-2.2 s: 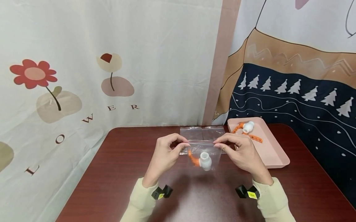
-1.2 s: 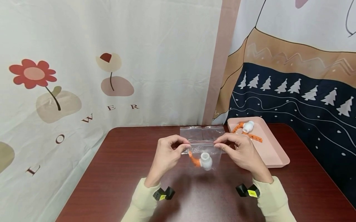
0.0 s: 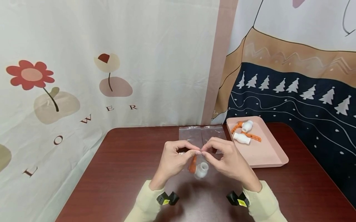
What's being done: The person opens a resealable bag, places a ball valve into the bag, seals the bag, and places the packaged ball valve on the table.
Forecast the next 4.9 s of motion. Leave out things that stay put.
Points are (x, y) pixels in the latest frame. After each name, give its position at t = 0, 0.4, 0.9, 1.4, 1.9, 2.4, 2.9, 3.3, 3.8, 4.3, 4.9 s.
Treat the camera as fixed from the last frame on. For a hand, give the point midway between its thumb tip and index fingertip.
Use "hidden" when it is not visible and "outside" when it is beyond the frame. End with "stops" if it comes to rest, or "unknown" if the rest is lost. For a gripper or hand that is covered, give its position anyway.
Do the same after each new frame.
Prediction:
clear resealable bag containing a white and orange ball valve: (199, 165) (197, 166) (202, 164) (200, 166) (199, 164) (198, 162) (197, 161) (196, 159) (196, 157) (195, 160) (202, 167)
left hand: (195, 152) (194, 152) (196, 152) (195, 152) (192, 148) (190, 147) (188, 145) (185, 143) (181, 141) (188, 145) (200, 150)
right hand: (197, 154) (197, 154) (199, 154) (198, 154) (201, 153) (203, 153) (205, 152) (206, 152) (211, 151) (205, 151) (199, 153)

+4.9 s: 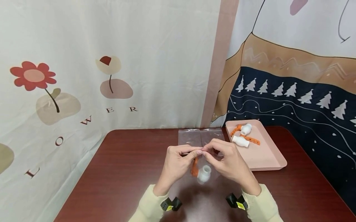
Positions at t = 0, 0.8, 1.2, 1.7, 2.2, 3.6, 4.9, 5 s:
clear resealable bag containing a white and orange ball valve: (201, 168) (199, 168) (196, 164) (193, 160) (194, 159) (204, 163) (192, 163) (188, 162)
left hand: (199, 152) (196, 152) (189, 147) (182, 142) (181, 141) (191, 147) (178, 152) (174, 151)
right hand: (198, 154) (199, 156) (201, 155) (206, 153) (209, 153) (204, 152) (208, 152) (211, 152)

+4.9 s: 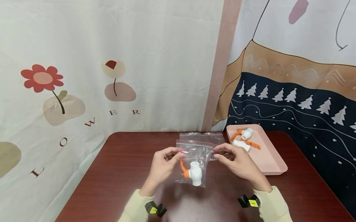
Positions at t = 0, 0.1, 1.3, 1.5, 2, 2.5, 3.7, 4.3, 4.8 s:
clear resealable bag containing a white and orange ball valve: (193, 165) (189, 163) (142, 161) (137, 163) (129, 170) stops
left hand: (179, 153) (175, 152) (129, 151) (125, 153) (118, 162) (120, 164) (135, 143) (169, 149) (185, 150)
right hand: (209, 154) (212, 155) (236, 168) stops

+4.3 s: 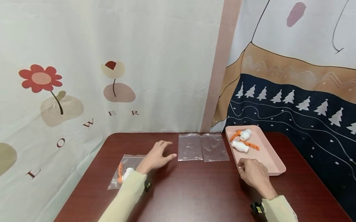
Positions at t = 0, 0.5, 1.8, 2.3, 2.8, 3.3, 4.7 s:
empty clear resealable bag: (190, 147) (190, 147) (188, 155) (185, 161) (185, 163) stops
left hand: (169, 149) (184, 151) (185, 162) (181, 169) (181, 168) (173, 152) (170, 150)

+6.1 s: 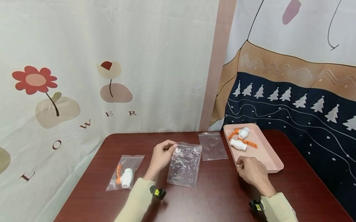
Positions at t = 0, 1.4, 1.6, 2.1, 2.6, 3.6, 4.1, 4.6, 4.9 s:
empty clear resealable bag: (185, 164) (202, 175) (202, 174) (201, 175) (203, 172) (205, 168) stops
left hand: (173, 145) (194, 156) (195, 155) (194, 155) (192, 153) (200, 162) (198, 161) (199, 161) (199, 164)
right hand: (235, 168) (202, 159) (203, 159) (204, 160) (206, 160) (200, 165) (199, 165) (199, 161) (197, 161)

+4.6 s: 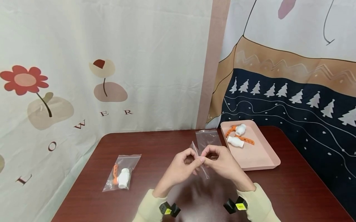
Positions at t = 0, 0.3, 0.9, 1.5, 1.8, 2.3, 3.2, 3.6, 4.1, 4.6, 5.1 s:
empty clear resealable bag: (200, 166) (200, 166) (199, 164) (196, 157) (196, 160) (195, 162) (194, 161) (196, 165) (191, 164) (188, 162) (188, 163)
left hand: (196, 160) (196, 163) (194, 162) (185, 156) (179, 162) (172, 162) (178, 160) (188, 157) (181, 149) (176, 147) (177, 148)
right hand: (195, 159) (194, 160) (194, 159) (200, 157) (203, 159) (207, 161) (207, 161) (207, 158) (201, 151) (213, 140) (225, 137)

